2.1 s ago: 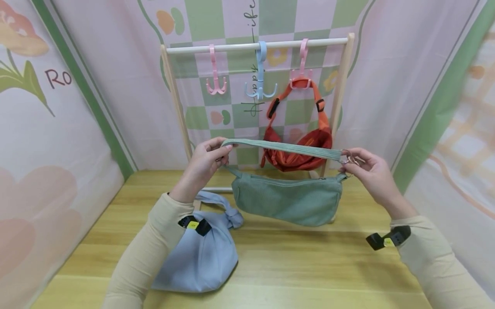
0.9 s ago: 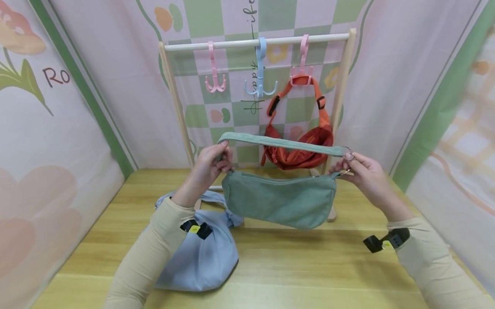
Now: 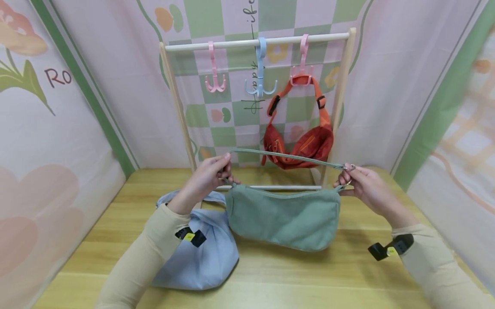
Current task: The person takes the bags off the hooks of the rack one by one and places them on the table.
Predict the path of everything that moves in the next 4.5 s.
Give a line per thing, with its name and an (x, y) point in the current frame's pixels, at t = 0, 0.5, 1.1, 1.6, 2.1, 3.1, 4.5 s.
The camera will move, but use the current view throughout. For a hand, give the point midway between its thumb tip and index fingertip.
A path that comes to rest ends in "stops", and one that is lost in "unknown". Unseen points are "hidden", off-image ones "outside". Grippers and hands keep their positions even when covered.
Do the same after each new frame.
green shoulder bag: (283, 217) (284, 225) (284, 241) (282, 247) (279, 252) (277, 254) (276, 257)
left hand: (239, 162) (240, 168) (240, 182) (239, 189) (242, 193) (241, 201) (238, 204)
right hand: (356, 175) (354, 183) (348, 193) (343, 199) (335, 204) (328, 215) (325, 218)

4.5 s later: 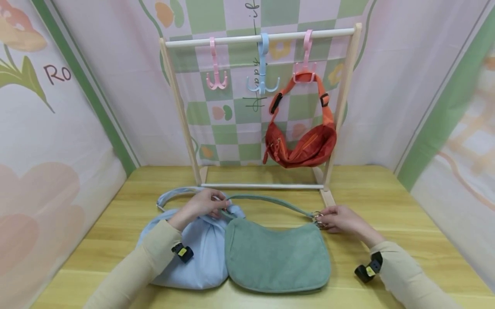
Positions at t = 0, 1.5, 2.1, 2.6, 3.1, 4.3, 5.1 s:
left hand: (239, 203) (237, 204) (238, 204) (237, 201) (239, 194) (253, 157) (259, 140)
right hand: (327, 218) (326, 218) (329, 215) (333, 208) (336, 197) (342, 172) (344, 151)

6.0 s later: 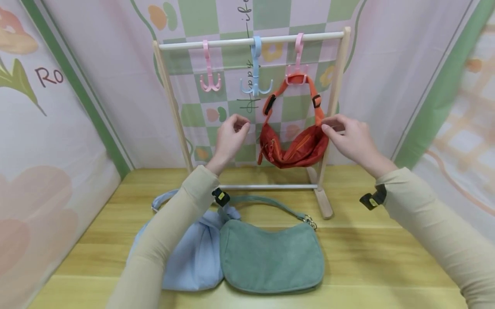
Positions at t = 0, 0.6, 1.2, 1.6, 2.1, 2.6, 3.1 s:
left hand: (259, 123) (262, 124) (264, 121) (265, 120) (267, 119) (271, 114) (276, 115)
right hand: (332, 123) (332, 113) (332, 103) (331, 97) (328, 85) (330, 63) (329, 47)

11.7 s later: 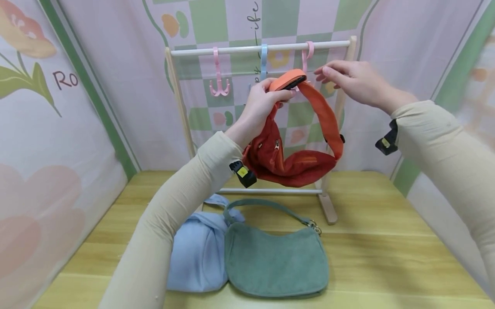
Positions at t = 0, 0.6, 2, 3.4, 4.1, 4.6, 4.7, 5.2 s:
red waist bag with orange strap: (289, 167) (291, 170) (304, 179) (312, 189) (312, 189) (311, 189) stops
left hand: (302, 90) (303, 92) (300, 104) (293, 125) (286, 129) (281, 132) (279, 131) (273, 132)
right hand: (330, 74) (334, 97) (349, 132) (361, 143) (365, 147) (368, 143) (371, 144) (377, 144)

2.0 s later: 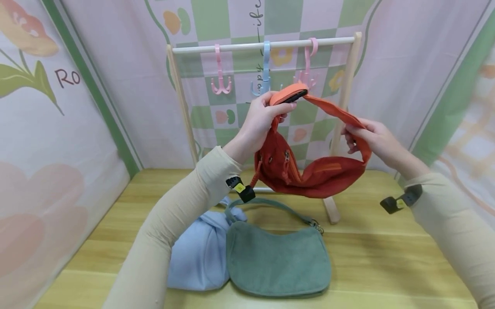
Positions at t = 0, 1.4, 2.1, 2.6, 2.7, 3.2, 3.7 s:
red waist bag with orange strap: (306, 179) (314, 189) (315, 189) (313, 189) (311, 186) (312, 185) (313, 182)
left hand: (303, 102) (296, 124) (288, 128) (284, 131) (281, 130) (275, 131) (273, 127)
right hand: (353, 131) (365, 142) (370, 146) (373, 143) (375, 143) (382, 143) (385, 143)

